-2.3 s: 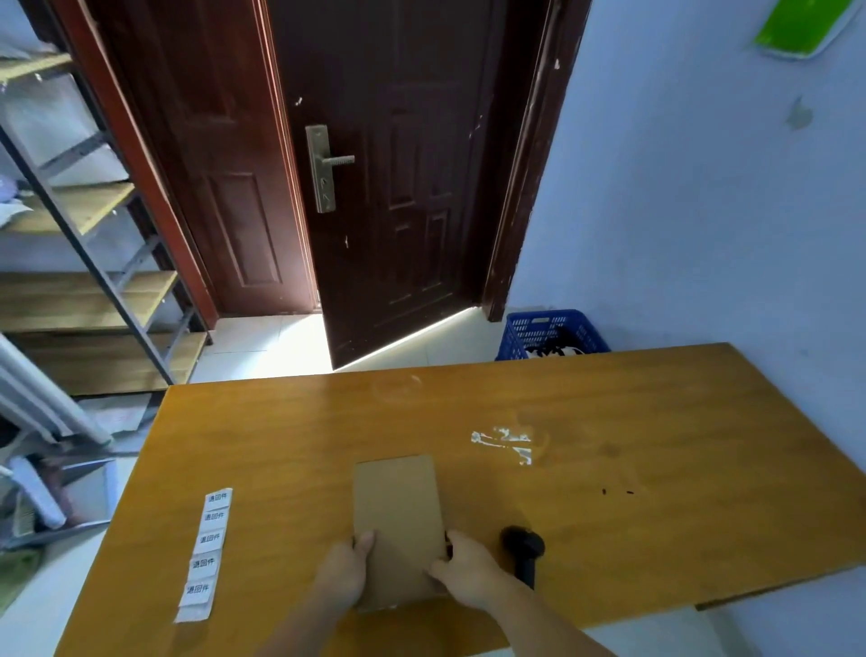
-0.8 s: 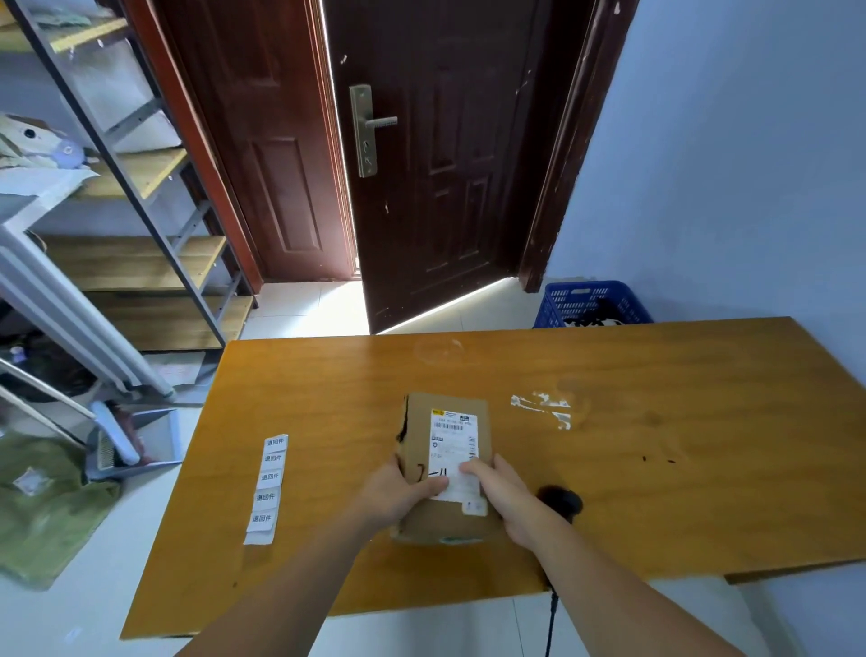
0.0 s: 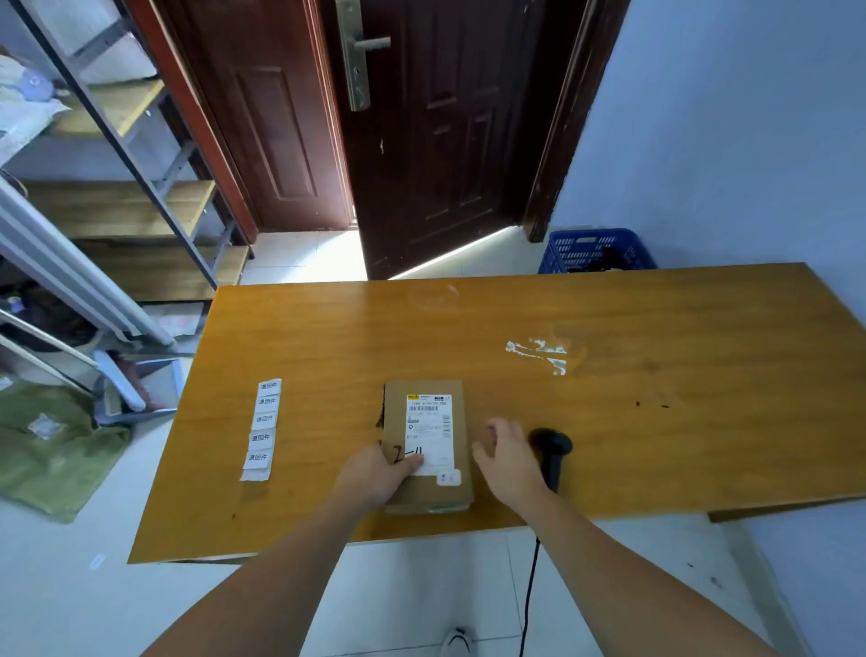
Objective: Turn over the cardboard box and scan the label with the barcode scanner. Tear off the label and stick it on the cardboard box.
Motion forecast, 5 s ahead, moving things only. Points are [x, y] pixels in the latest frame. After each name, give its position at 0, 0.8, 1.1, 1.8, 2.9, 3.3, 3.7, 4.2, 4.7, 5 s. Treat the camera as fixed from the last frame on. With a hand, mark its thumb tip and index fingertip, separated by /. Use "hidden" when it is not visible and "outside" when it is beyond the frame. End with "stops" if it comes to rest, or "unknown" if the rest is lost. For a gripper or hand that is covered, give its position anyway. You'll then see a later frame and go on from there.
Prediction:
black barcode scanner: [549, 455] [522, 434] [467, 427] [483, 428] [553, 457] [554, 463] [557, 450] stops
left hand: [421, 453]/[398, 453] [421, 451]/[400, 475] [424, 457]/[395, 484] [420, 457]/[393, 481] [423, 456]/[397, 480] [412, 444]/[392, 464] [347, 431]/[329, 390] [225, 425]/[214, 402] [209, 438]/[203, 435] [230, 461]/[223, 448]
right hand: [475, 443]/[486, 423] [504, 447]/[508, 452] [455, 433]/[464, 454] [474, 430]/[478, 459] [536, 459]/[558, 466] [538, 447]/[572, 444] [441, 394]/[440, 353] [271, 421]/[292, 397] [243, 440]/[269, 426] [256, 450]/[273, 444]

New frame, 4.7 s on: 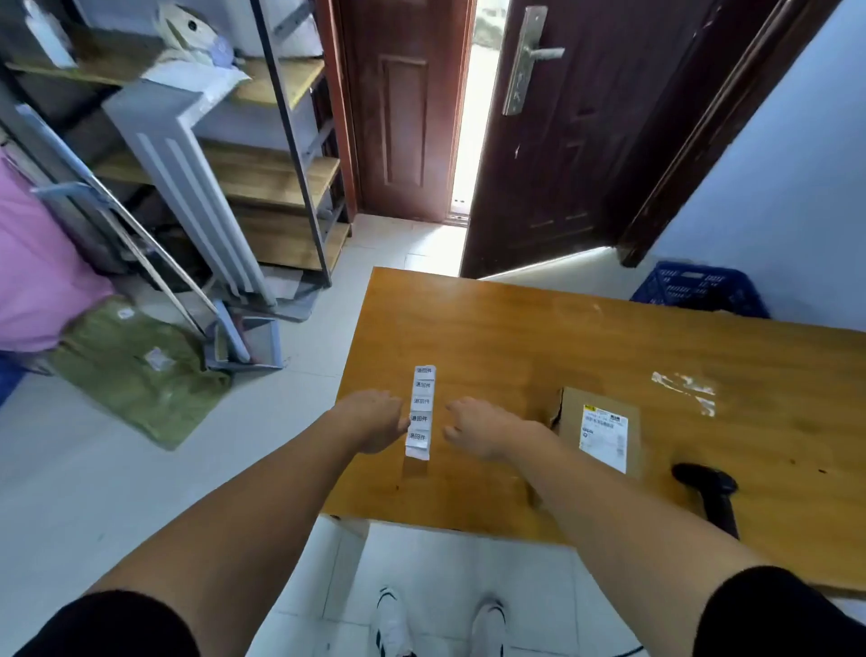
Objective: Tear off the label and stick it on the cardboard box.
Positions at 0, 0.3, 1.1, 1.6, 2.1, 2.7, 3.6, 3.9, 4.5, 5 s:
small white sticker label: [418, 438] [418, 438] [415, 436] [455, 410] [594, 412] [634, 420] [623, 415] stops
left hand: [410, 417]/[393, 411] [408, 439]/[397, 425] [414, 444]/[409, 410] [457, 395]/[453, 394] [599, 402]/[589, 407] [630, 405]/[618, 408] [617, 397]/[615, 393] [615, 396]/[614, 401] [622, 415]/[616, 401] [614, 397]/[608, 401]
right hand: [444, 425]/[454, 415] [436, 434]/[444, 431] [422, 441]/[420, 431] [463, 406]/[462, 401] [603, 411]/[607, 411] [639, 416]/[648, 415] [633, 403]/[632, 395] [635, 403]/[626, 406] [626, 409]/[622, 406] [636, 407]/[636, 425]

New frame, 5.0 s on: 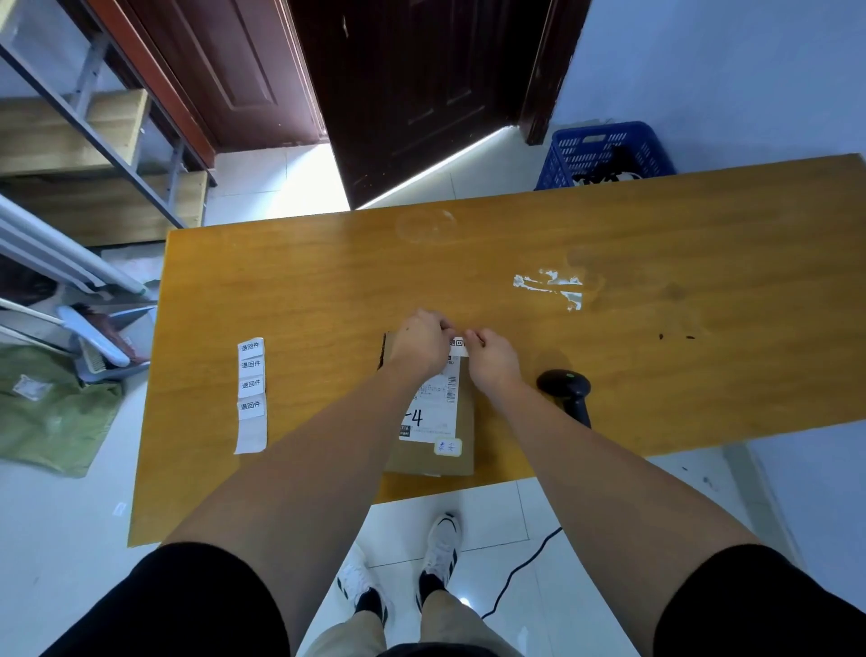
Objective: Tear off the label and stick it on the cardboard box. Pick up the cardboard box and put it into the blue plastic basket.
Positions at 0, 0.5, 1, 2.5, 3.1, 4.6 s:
brown cardboard box: [430, 406] [424, 404] [405, 365] hidden hidden hidden
small white sticker label: [459, 347] [457, 346] [417, 290] hidden hidden hidden
left hand: [446, 325]/[447, 329] [412, 366]/[356, 356] [408, 356]/[394, 369] unknown
right hand: [472, 330]/[470, 353] [446, 374]/[469, 373] [418, 365]/[431, 361] unknown

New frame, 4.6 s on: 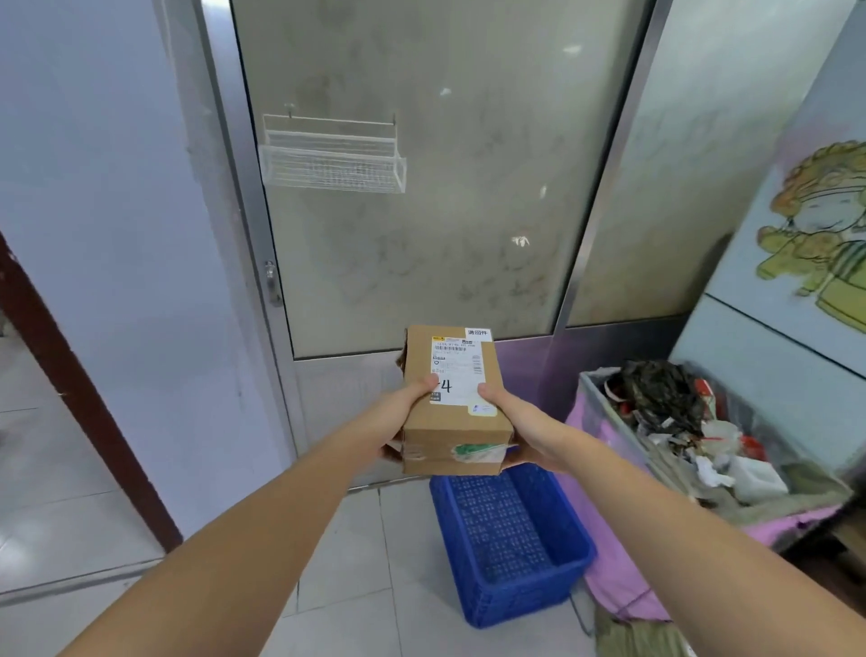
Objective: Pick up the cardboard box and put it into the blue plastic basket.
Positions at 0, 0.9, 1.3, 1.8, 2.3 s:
brown cardboard box: [453, 398] [470, 301] [525, 323] [514, 399] [495, 461]
small white sticker label: [478, 335] [499, 273] [556, 303] [540, 391] [515, 460]
left hand: [441, 375]/[442, 402] [461, 282]/[463, 302] [519, 307]/[521, 322] [504, 386]/[503, 398] [488, 455]/[485, 459]
right hand: [479, 385]/[465, 405] [483, 302]/[476, 315] [533, 326]/[532, 334] [518, 401]/[519, 416] [493, 470]/[496, 478]

